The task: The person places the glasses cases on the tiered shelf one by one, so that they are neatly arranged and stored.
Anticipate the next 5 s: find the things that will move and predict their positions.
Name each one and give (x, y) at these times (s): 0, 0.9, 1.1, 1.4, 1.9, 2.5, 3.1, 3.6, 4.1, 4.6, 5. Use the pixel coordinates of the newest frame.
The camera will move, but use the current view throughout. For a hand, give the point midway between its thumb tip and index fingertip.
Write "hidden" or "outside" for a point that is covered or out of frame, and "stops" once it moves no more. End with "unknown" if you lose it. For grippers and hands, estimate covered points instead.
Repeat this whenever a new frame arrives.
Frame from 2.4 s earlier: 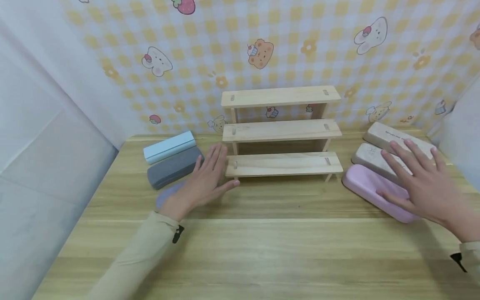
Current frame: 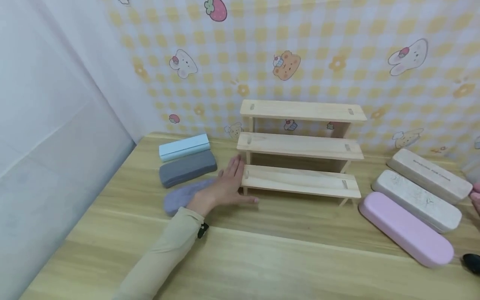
beige glasses case with lettering: (430, 175) (430, 175) (429, 173) (431, 172) (432, 173) (439, 172) (443, 165) (447, 149) (440, 129) (366, 114) (318, 102)

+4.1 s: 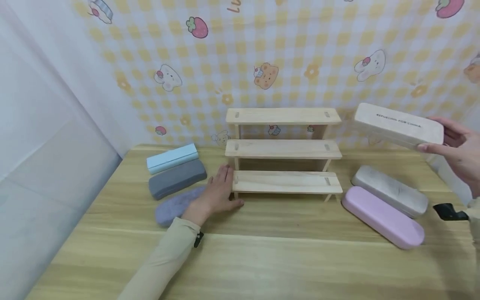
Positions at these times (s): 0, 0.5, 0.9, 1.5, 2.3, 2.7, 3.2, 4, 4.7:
beige glasses case with lettering: (399, 126) (338, 116) (296, 107) (259, 107) stops
right hand: (424, 131) (361, 117) (316, 106) (278, 103) (270, 104) (272, 105) (274, 104) (299, 98) (396, 132)

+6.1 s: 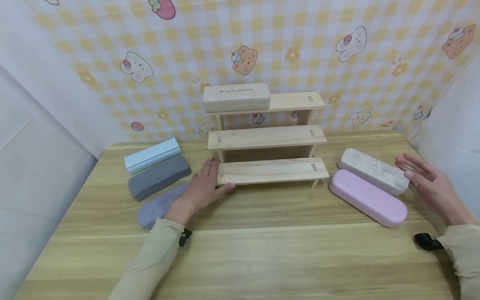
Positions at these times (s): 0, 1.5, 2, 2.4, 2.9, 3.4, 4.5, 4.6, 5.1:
white patterned glasses case: (373, 171) (370, 168) (373, 169) (378, 169) (378, 169) (378, 170) (392, 148) (393, 142) (379, 120)
right hand: (405, 164) (389, 172) (388, 172) (391, 172) (395, 172) (396, 172) (410, 156) (411, 151) (396, 128)

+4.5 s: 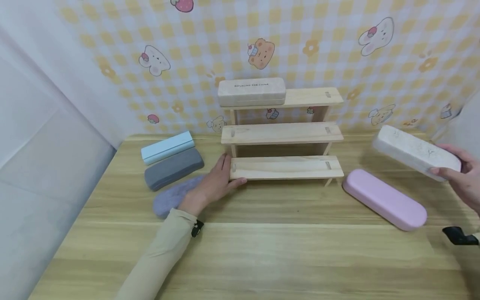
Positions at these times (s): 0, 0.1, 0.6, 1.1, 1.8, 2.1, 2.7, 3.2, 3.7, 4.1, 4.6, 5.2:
white patterned glasses case: (416, 152) (418, 146) (402, 127) (382, 110) (356, 95) (344, 91) (333, 93) (326, 93) (322, 94) stops
right hand: (434, 158) (435, 153) (420, 128) (398, 111) (372, 95) (358, 92) (345, 90) (337, 89) (333, 89) (331, 87) (333, 88) (395, 110)

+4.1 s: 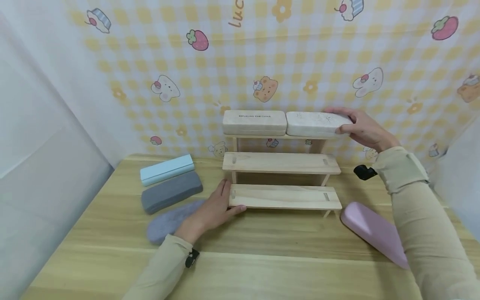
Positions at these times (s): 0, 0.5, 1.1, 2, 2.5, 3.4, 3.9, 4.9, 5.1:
right hand: (329, 120) (330, 121) (387, 145) (438, 227) (427, 230) (406, 235) (398, 237) stops

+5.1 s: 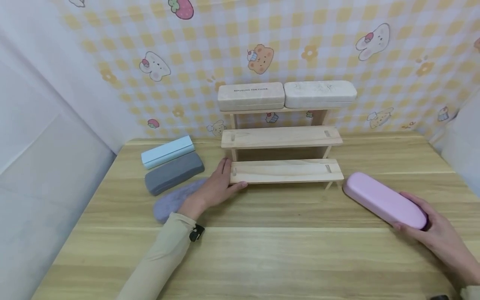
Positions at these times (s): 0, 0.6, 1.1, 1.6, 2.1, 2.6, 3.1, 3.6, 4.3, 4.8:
pink glasses case: (385, 202) (383, 200) (391, 195) (403, 176) (386, 166) (351, 156) (323, 146) (299, 138) (273, 132) (260, 132)
right hand: (400, 207) (401, 204) (407, 200) (420, 184) (403, 171) (368, 157) (338, 146) (313, 137) (285, 129) (271, 127)

